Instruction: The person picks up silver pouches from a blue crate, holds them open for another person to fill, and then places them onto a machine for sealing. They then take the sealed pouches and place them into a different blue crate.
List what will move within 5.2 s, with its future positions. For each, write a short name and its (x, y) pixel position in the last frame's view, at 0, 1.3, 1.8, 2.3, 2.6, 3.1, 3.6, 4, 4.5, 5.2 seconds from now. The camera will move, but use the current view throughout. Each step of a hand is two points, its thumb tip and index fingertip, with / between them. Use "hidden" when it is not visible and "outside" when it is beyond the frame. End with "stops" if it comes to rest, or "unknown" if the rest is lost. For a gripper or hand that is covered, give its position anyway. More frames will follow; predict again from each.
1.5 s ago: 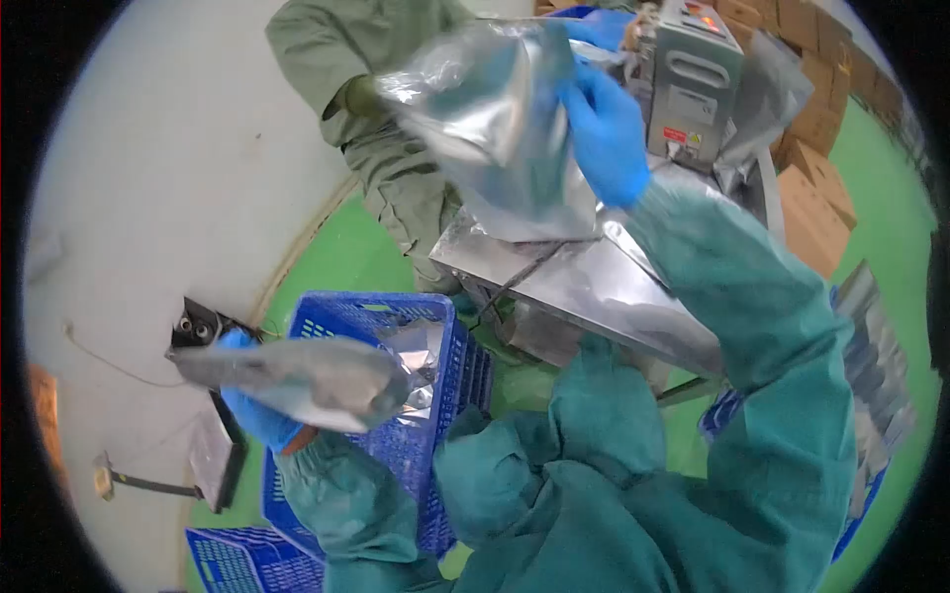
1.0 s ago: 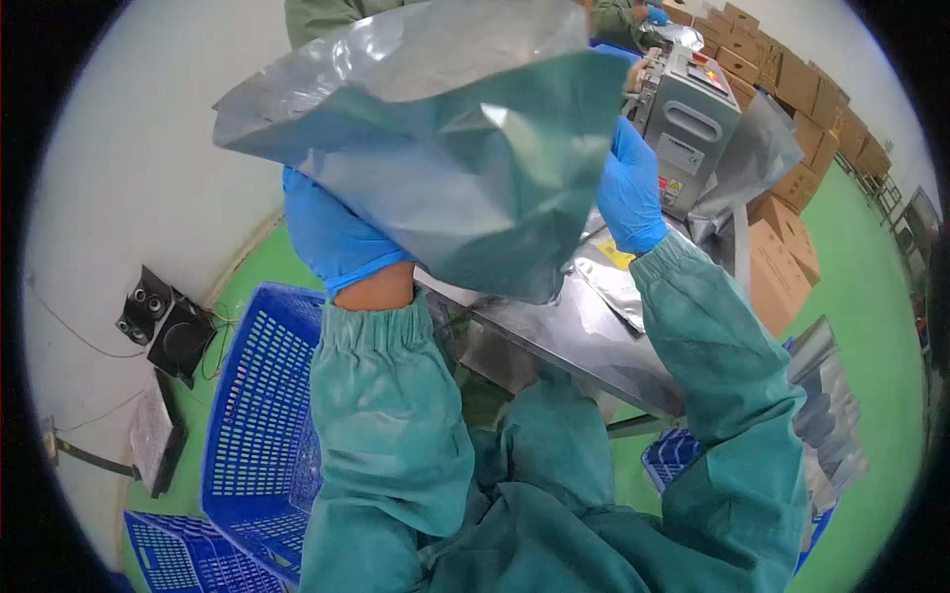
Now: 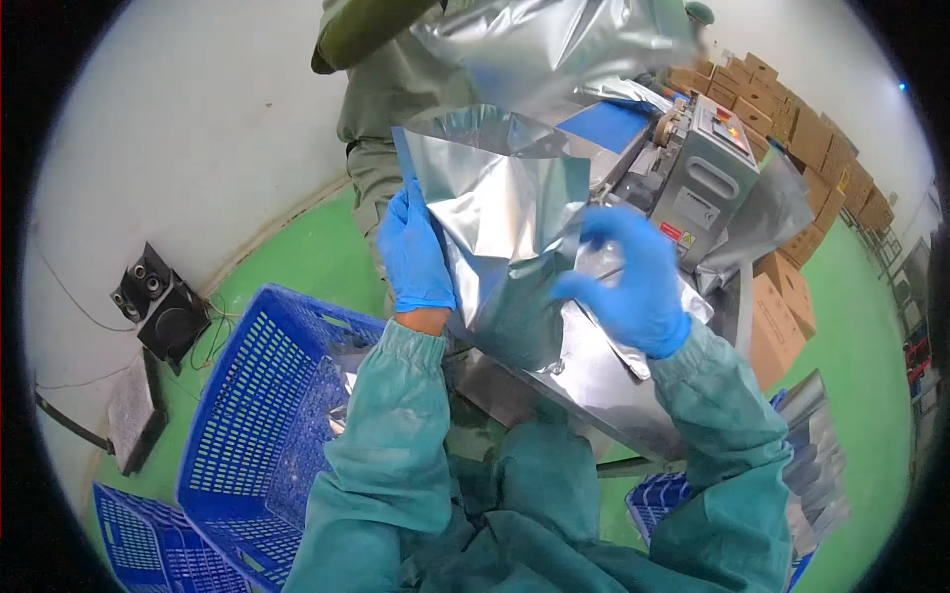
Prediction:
silver foil pouch: (497, 230) (539, 222) (546, 220) (558, 193) (570, 167) (607, 82) (607, 82) hidden hidden hidden
silver foil pouch: hidden (362, 429) (360, 430) (341, 438) (303, 433) (368, 201) (557, 207) (545, 210) (534, 213) (554, 168)
left hand: (411, 185)/(433, 179) (283, 428)/(287, 420) (338, 422)/(348, 407) (316, 433)/(319, 428) (246, 399)/(252, 405) (240, 145)/(251, 140) (459, 133)/(451, 139) (305, 295)/(316, 296) (355, 405)/(362, 391) (327, 407)/(324, 406)
right hand: (571, 261)/(580, 237) (601, 218)/(600, 229) (612, 218)/(609, 226) (589, 227)/(583, 234) (546, 265)/(550, 274) (462, 318)/(469, 268) (639, 223)/(635, 231) (638, 212)/(637, 197) (638, 214)/(630, 209) (600, 255)/(595, 252)

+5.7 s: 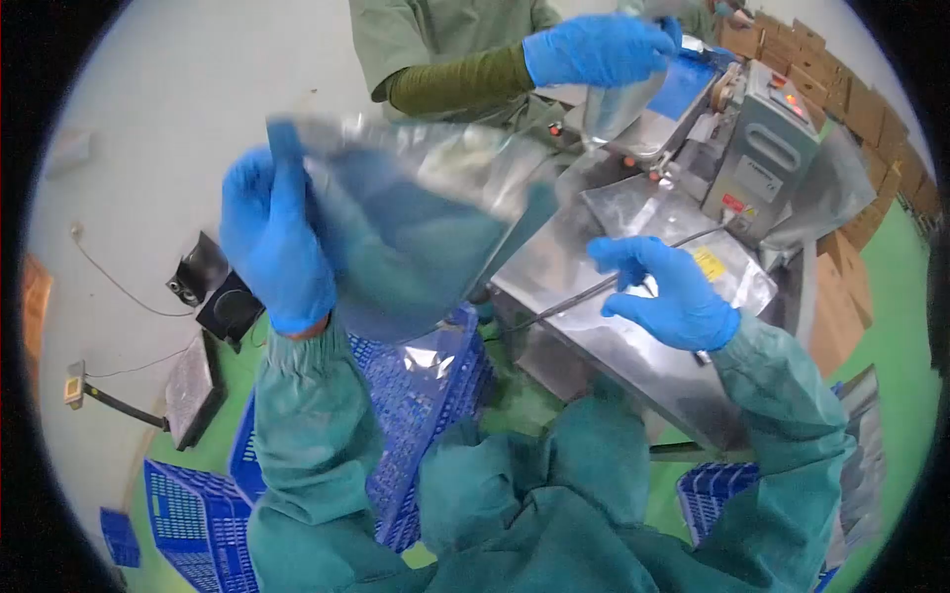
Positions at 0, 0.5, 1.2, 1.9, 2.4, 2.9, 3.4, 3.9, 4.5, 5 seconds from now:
silver foil pouch: (413, 222) (643, 195) (609, 188) (562, 0) (562, 0) hidden hidden hidden hidden hidden
silver foil pouch: (430, 356) (430, 356) (430, 356) (415, 364) (380, 310) (629, 123) (630, 181) (592, 195) (635, 76) (635, 76)
silver foil pouch: hidden hidden hidden hidden (384, 368) (384, 368) (384, 368) (384, 368) (432, 354) (430, 355)
left hand: (286, 152)/(290, 154) (562, 127)/(551, 119) (534, 121)/(537, 122) (395, 335)/(393, 332) (347, 303)/(349, 301) (446, 16)/(463, 32) (563, 138)/(566, 140) (508, 157)/(501, 150) (419, 322)/(406, 319) (414, 329)/(408, 322)
right hand: (613, 301)/(605, 257) (678, 255)/(697, 221) (718, 228)/(712, 242) (666, 259)/(666, 275) (656, 285)/(656, 284) (675, 275)/(691, 215) (699, 214)/(694, 215) (709, 225)/(703, 229) (658, 256)/(663, 254) (654, 269)/(661, 266)

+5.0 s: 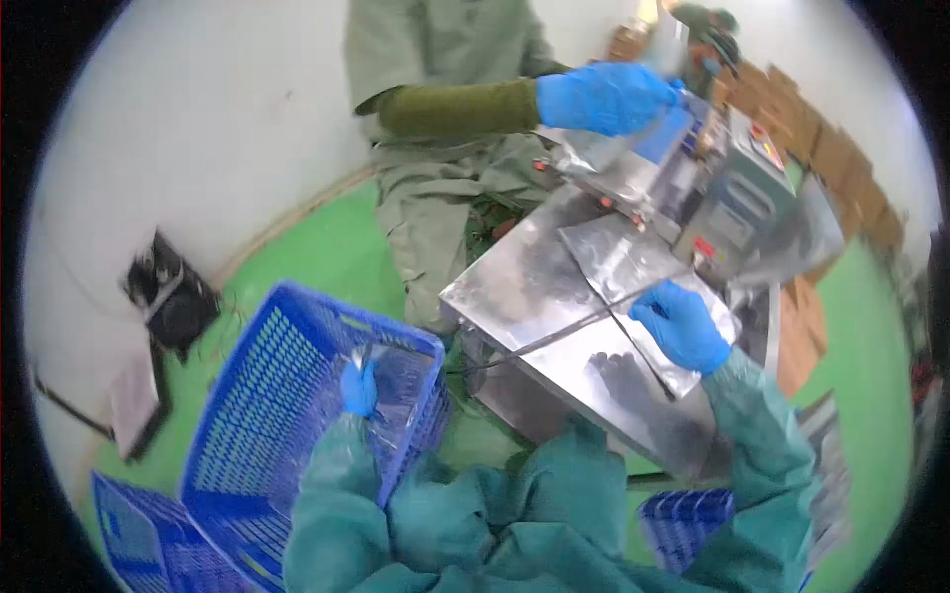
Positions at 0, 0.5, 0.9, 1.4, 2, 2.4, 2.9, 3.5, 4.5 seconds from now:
silver foil pouch: (393, 388) (490, 214) (647, 254) (596, 245) hidden hidden hidden hidden hidden
blue plastic crate: (304, 430) (304, 430) (304, 430) (304, 430) (296, 467) (285, 473) (286, 485) (229, 508) hidden
left hand: (375, 359)/(368, 351) (301, 152)/(321, 135) (527, 186)/(542, 181) (521, 188)/(514, 174) (385, 514)/(366, 493) (328, 538)/(329, 538) (292, 574)/(275, 557) unknown
right hand: (636, 313)/(642, 309) (629, 313)/(630, 289) (657, 278)/(665, 251) (686, 268)/(683, 258) (583, 334)/(591, 339) (356, 334)/(359, 305) (355, 402)/(363, 386) (191, 430)/(197, 429) unknown

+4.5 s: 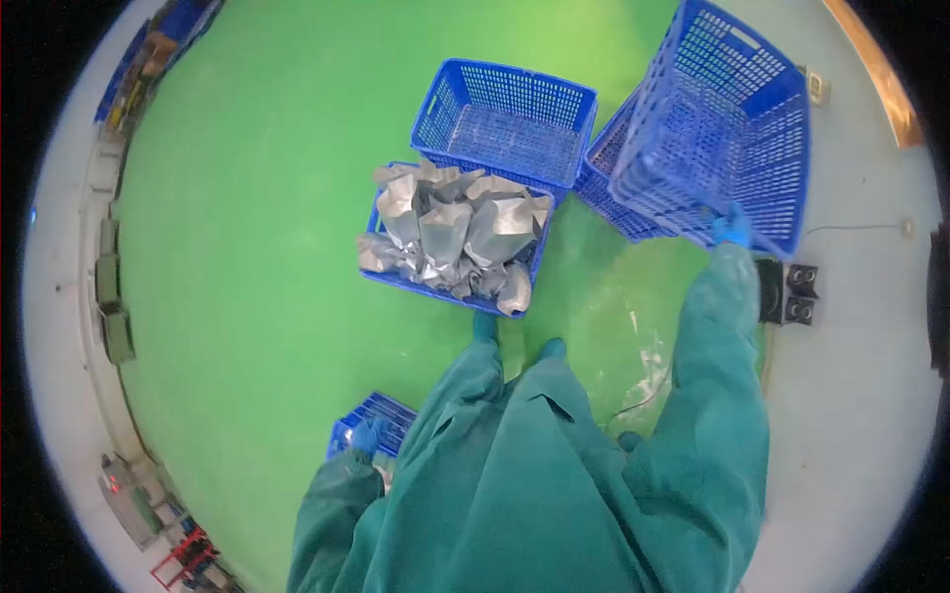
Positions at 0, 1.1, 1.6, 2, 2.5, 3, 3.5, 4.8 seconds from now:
blue plastic crate: (712, 133) hidden (717, 314) stops
blue crate full of pouches: (457, 237) (467, 237) (497, 295) (546, 335) (600, 375) (622, 380) (638, 398) (638, 398)
left hand: (384, 424)/(382, 425) (418, 234)/(417, 234) (481, 256)/(479, 252) (512, 262)/(509, 258) (581, 279)/(578, 274) (622, 271)/(625, 268) (563, 364)/(555, 363) (636, 485)/(639, 483)
right hand: (736, 200)/(735, 198) (534, 245)/(533, 247) (535, 332)/(535, 335) (593, 381)/(591, 382) (616, 439)/(615, 441) (629, 449)/(625, 450) (621, 516)/(622, 531) (610, 547)/(617, 547)

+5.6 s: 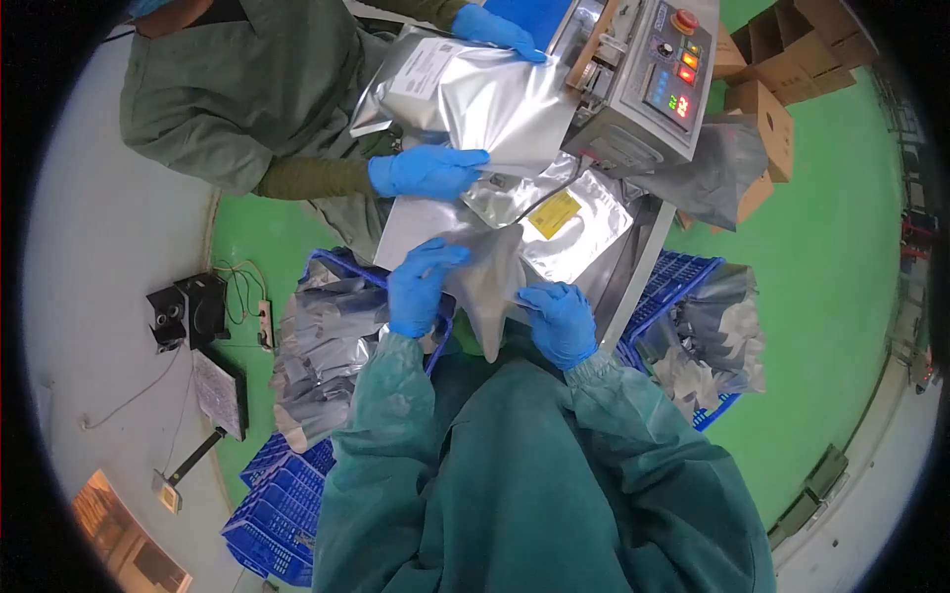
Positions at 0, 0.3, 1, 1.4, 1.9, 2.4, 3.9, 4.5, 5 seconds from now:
silver foil pouch: (487, 282) (434, 278) (413, 119) (413, 119) (413, 119) (413, 119) hidden hidden hidden
silver foil pouch: hidden hidden (287, 435) (284, 421) (300, 412) (434, 303) (335, 175) stops
silver foil pouch: hidden hidden hidden hidden hidden hidden (303, 408) (293, 440) (265, 438)
left hand: (445, 272)/(453, 257) (381, 262)/(393, 252) (323, 406)/(309, 410) (307, 416)/(314, 424) (321, 473)/(316, 466) (388, 325)/(393, 296) (304, 432)/(293, 428) (287, 463)/(287, 456) (286, 393)/(276, 385)
right hand: (531, 309)/(521, 297) (538, 303)/(525, 292) (564, 286)/(569, 277) (436, 392)/(438, 385) (407, 350)/(397, 333) (527, 318)/(506, 293) (480, 349)/(486, 344) (379, 396)/(372, 386) (467, 376)/(465, 359)

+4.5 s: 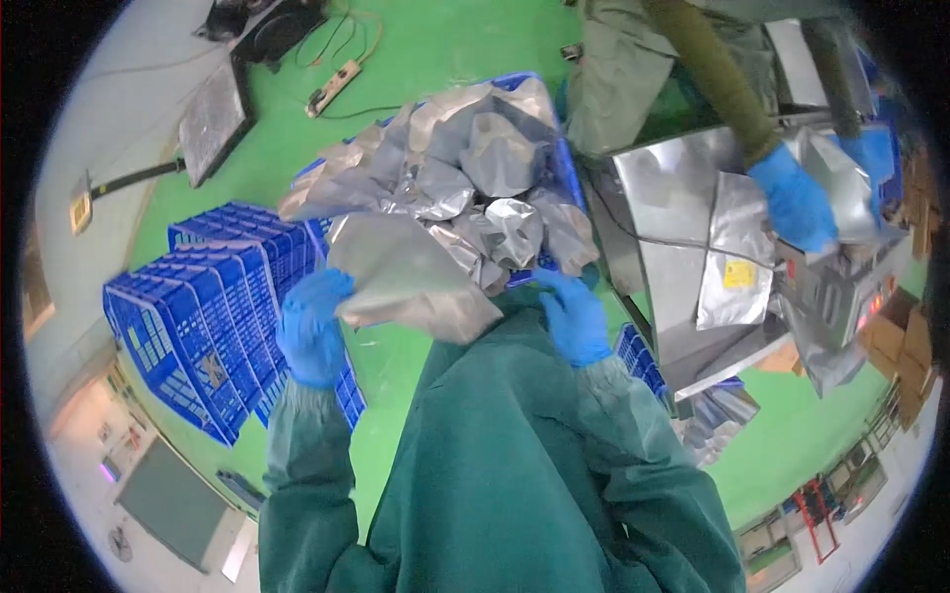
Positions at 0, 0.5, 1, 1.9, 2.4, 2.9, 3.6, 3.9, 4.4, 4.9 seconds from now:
silver foil pouch: (408, 277) (784, 387) (748, 266) (852, 191) (852, 191) (852, 191) (852, 191) (852, 191) hidden hidden
silver foil pouch: hidden hidden hidden (443, 246) (630, 260) (723, 287) (729, 252) (751, 253) (838, 169) (838, 169)
silver foil pouch: hidden hidden hidden (502, 150) (502, 150) (502, 150) (502, 150) (495, 156) (573, 222) (705, 298)
left hand: (342, 299)/(349, 286) (723, 293)/(742, 278) (696, 193)/(696, 182) (403, 265)/(415, 260) (563, 324)/(570, 311) (733, 209)/(723, 222) (503, 171)/(500, 160) (466, 164)/(462, 157) (487, 201)/(493, 202) (663, 206)/(674, 207)
right hand: (546, 296)/(545, 278) (704, 369)/(717, 356) (747, 310)/(739, 319) (697, 317)/(696, 305) (616, 302)/(655, 265) (732, 314)/(732, 310) (734, 317)/(735, 312) (750, 315)/(747, 314) (660, 293)/(662, 278) (714, 348)/(719, 323)

